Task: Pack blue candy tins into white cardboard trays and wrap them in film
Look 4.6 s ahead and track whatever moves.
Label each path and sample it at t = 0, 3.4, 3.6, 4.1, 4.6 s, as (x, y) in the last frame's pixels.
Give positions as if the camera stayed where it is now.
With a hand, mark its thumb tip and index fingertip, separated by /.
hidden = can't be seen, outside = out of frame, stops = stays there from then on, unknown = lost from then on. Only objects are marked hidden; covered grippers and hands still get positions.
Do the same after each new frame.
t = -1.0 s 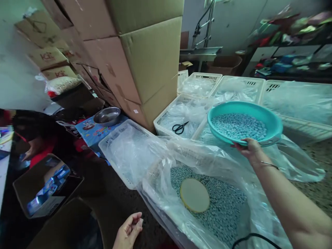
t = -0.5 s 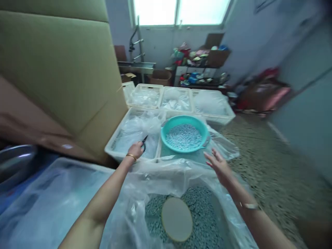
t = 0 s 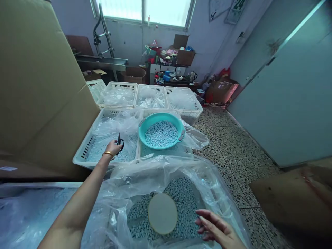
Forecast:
black scissors: (120, 142) (199, 78) (200, 78) (205, 84) (198, 91)
clear plastic bag of blue candies: (175, 147) (169, 131) (168, 129) (164, 133) (165, 127)
left hand: (122, 147)/(119, 142) (198, 126)/(197, 127) (195, 124)/(193, 126) (154, 124)/(156, 125) (152, 115)/(149, 114)
right hand: (203, 217)/(196, 213) (199, 79)/(197, 83) (199, 78)/(197, 82) (202, 83)/(202, 85) (198, 92)/(201, 96)

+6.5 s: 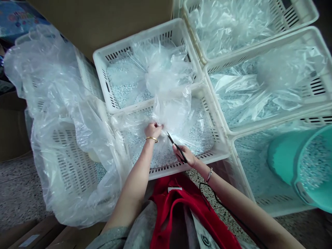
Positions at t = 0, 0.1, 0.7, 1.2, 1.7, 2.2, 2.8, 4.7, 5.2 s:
black scissors: (177, 147) (177, 147) (180, 149) (208, 154) (254, 97) (248, 102) stops
yellow plastic bowl: (95, 152) (95, 152) (95, 152) (95, 152) (95, 152) (95, 152) (95, 152) (94, 163) (94, 205)
clear plastic bag of blue candies: (171, 129) (171, 130) (170, 129) (166, 131) (167, 126) (164, 136) (182, 174) hidden (164, 173)
left hand: (163, 126)/(160, 129) (163, 126)/(160, 128) (161, 126)/(159, 128) (166, 138)/(166, 138) (163, 138)/(162, 140) (143, 161)/(142, 162) (182, 210)/(180, 207) (88, 162)/(87, 163) unknown
right hand: (172, 145)/(178, 155) (171, 145)/(178, 154) (177, 145)/(181, 160) (213, 153)/(207, 166) (256, 98)/(254, 108) (185, 109)/(196, 101) (272, 199)/(249, 189) unknown

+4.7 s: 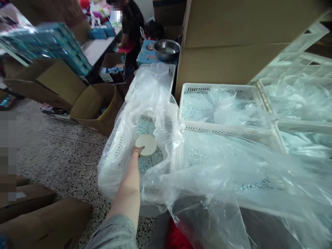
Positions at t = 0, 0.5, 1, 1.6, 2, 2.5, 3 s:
yellow plastic bowl: (146, 145) (153, 168) outside (249, 145) (224, 135) (239, 159) (240, 157)
clear plastic bag of blue candies: hidden (235, 181) (304, 205) (313, 224) outside outside outside

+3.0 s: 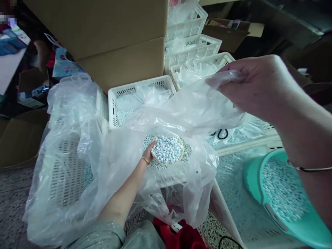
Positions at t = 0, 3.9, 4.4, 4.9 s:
yellow plastic bowl: (167, 149) hidden (155, 156) (159, 216)
clear plastic bag of blue candies: (163, 152) (191, 168) (172, 193) outside
right hand: (213, 80)/(213, 83) (258, 195)/(244, 181) (256, 198)/(241, 191) (277, 228)/(249, 186)

